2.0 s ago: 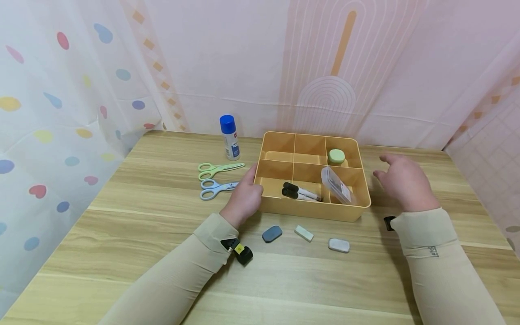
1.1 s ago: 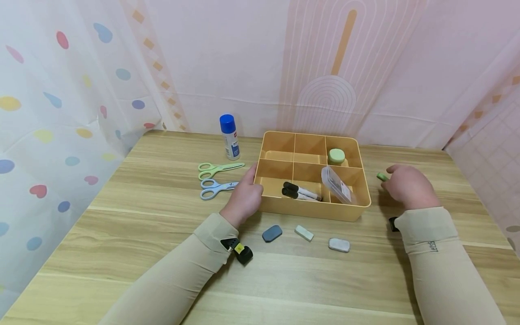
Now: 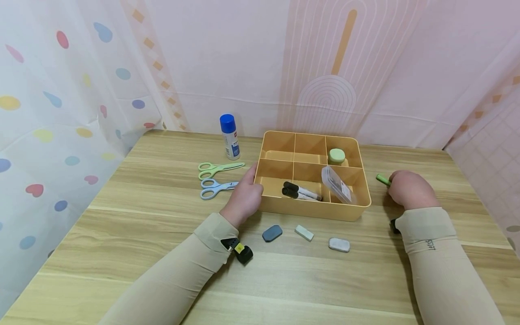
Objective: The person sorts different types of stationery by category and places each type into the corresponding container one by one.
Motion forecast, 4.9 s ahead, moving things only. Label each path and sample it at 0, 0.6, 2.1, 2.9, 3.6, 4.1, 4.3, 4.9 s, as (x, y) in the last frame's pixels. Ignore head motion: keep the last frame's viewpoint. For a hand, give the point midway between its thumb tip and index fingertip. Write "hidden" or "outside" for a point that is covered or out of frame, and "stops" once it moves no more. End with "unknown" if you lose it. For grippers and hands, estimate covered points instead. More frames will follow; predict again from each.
green-capped pen: (385, 181) (384, 183) (385, 175) (380, 166) (374, 152) (366, 150) (362, 149) (354, 151)
right hand: (380, 187) (381, 188) (377, 182) (373, 170) (364, 159) (355, 155) (351, 155) (343, 157)

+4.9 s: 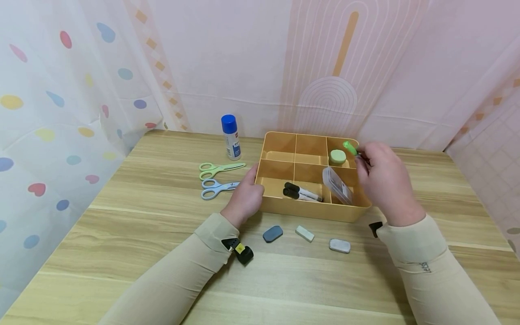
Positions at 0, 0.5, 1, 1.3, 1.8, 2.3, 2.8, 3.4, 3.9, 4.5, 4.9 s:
green-capped pen: (355, 153) (340, 158) (318, 171) (315, 175) (295, 197) (289, 196) (290, 193) (296, 190) (299, 190) stops
right hand: (344, 158) (330, 161) (309, 172) (305, 174) (284, 190) (278, 195) (281, 194) (288, 193) (290, 194) stops

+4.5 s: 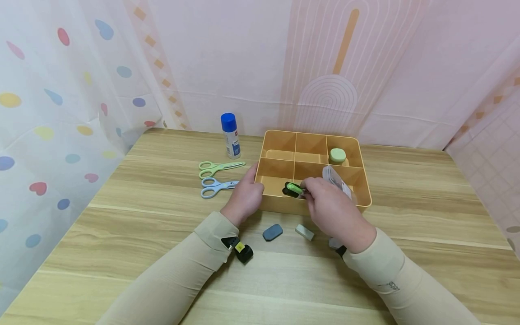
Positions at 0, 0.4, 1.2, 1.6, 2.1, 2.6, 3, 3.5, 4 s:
white-gray eraser: (334, 244) (334, 244) (334, 244) (334, 244) (334, 244) (332, 243) (332, 242) (329, 238) (335, 217)
right hand: (291, 192) (292, 194) (313, 212) (317, 233) (319, 240) (318, 241) (315, 239) (320, 239) (328, 223)

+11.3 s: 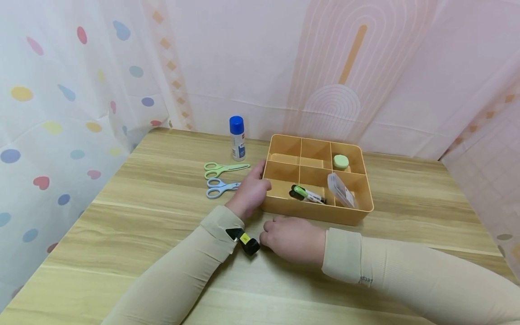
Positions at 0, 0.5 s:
right hand: (259, 242) (263, 228)

